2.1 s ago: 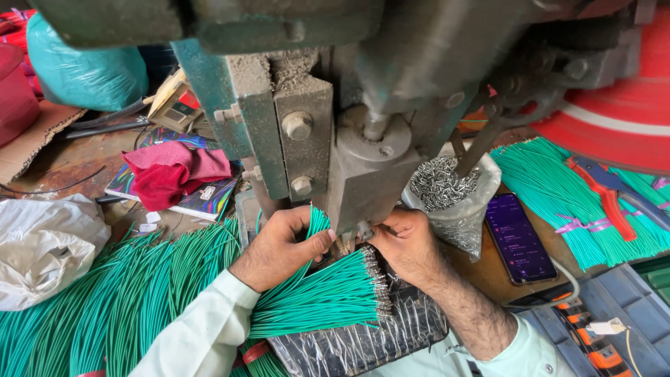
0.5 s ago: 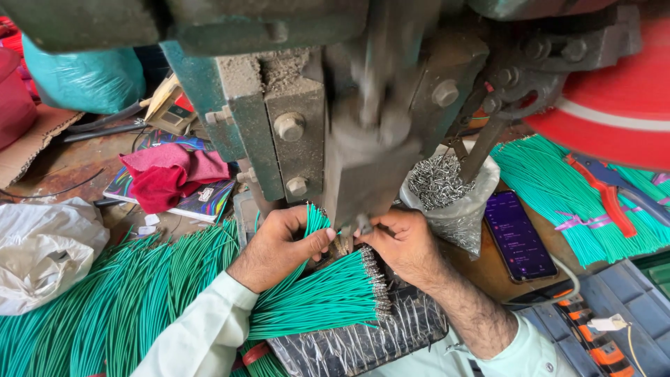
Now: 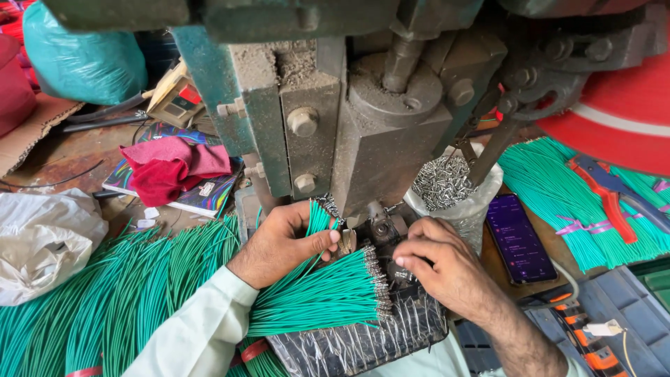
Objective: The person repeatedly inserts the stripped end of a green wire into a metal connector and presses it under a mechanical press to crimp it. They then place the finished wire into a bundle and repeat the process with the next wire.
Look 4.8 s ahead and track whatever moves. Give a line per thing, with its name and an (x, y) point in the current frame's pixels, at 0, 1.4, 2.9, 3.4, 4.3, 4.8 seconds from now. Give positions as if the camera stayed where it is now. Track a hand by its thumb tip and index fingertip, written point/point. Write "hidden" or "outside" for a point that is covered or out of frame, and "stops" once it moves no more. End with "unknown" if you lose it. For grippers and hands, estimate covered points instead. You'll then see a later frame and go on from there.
right hand: (402, 261)/(400, 255) (407, 258)/(403, 248) (427, 238)/(422, 241) (393, 228)/(388, 216) (361, 227)/(357, 226) (361, 232)/(357, 229)

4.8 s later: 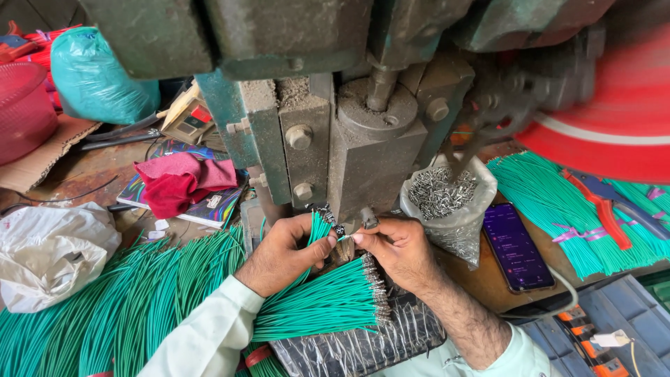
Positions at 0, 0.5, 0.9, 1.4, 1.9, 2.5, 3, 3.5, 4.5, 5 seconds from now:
single green wire: hidden hidden hidden hidden (341, 240) (337, 237) (338, 241) (340, 258) hidden hidden
left hand: (333, 242)/(333, 246) (334, 246)/(335, 246) (339, 256)/(340, 254) (331, 249)/(334, 247) (331, 246)/(333, 248) (329, 241)/(329, 241) (330, 244)/(331, 245) (332, 248)/(331, 247) (336, 250)/(332, 250) (335, 242)/(332, 248)
right hand: (359, 239)/(355, 236) (362, 249)/(355, 240) (406, 266)/(403, 261) (411, 268)/(408, 262) (388, 236)/(382, 233) (358, 238)/(353, 236) (359, 239)/(354, 234) (371, 254)/(363, 245) (392, 236)/(385, 233) (362, 235)/(354, 230)

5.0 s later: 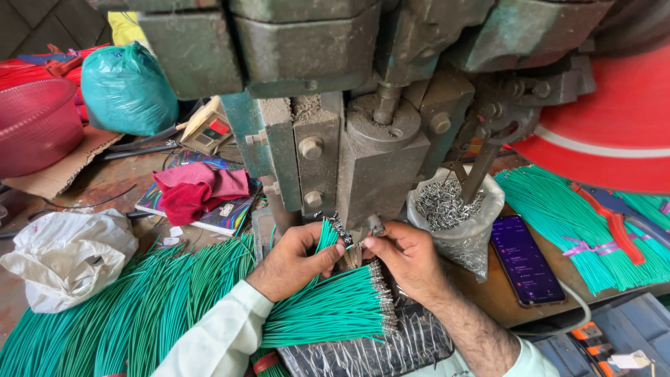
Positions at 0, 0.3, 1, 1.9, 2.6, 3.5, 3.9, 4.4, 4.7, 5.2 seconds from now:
right hand: (369, 243)/(361, 239) (367, 244)/(360, 242) (371, 254)/(363, 250) (372, 246)/(365, 239) (391, 269)/(381, 262) (366, 247)/(361, 244) (368, 253)/(364, 247) (408, 267)/(405, 264) (375, 247)/(367, 243) (367, 248)/(363, 242)

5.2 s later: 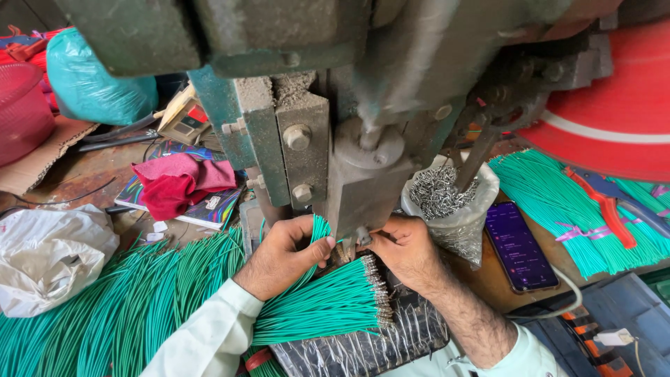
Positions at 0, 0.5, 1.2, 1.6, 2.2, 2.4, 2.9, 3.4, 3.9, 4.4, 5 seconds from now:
bunch of green wires: (319, 230) (321, 230) (319, 231) (319, 232) (319, 232) (317, 231) (333, 251) (337, 261) (318, 231) (320, 231) (321, 236)
single green wire: hidden hidden hidden hidden hidden hidden hidden hidden hidden (345, 238) (342, 266)
left hand: (334, 242)/(333, 247) (334, 246)/(337, 247) (332, 245)/(335, 245) (332, 245)/(334, 246) (335, 250)/(335, 247) (334, 246)/(331, 247) (347, 269)/(341, 273) (347, 283)/(330, 272) (334, 245)/(335, 245) (336, 243)/(338, 246) (340, 254)/(338, 248)
right hand: (361, 240)/(356, 234) (401, 281)/(398, 274) (361, 240)/(355, 234) (361, 245)/(356, 238) (407, 254)/(397, 247) (388, 243)/(383, 240) (398, 246)/(388, 237) (382, 262)/(377, 247) (380, 235)/(371, 227) (360, 241)/(353, 235) (374, 259)/(368, 249)

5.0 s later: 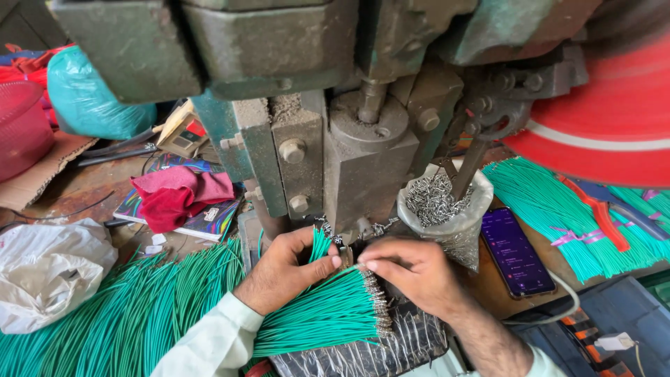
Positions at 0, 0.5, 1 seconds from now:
left hand: (338, 262)/(337, 256) (333, 255)/(331, 254) (344, 243)/(349, 242)
right hand: (372, 266)/(366, 257) (392, 271)/(390, 269) (357, 248)/(353, 244)

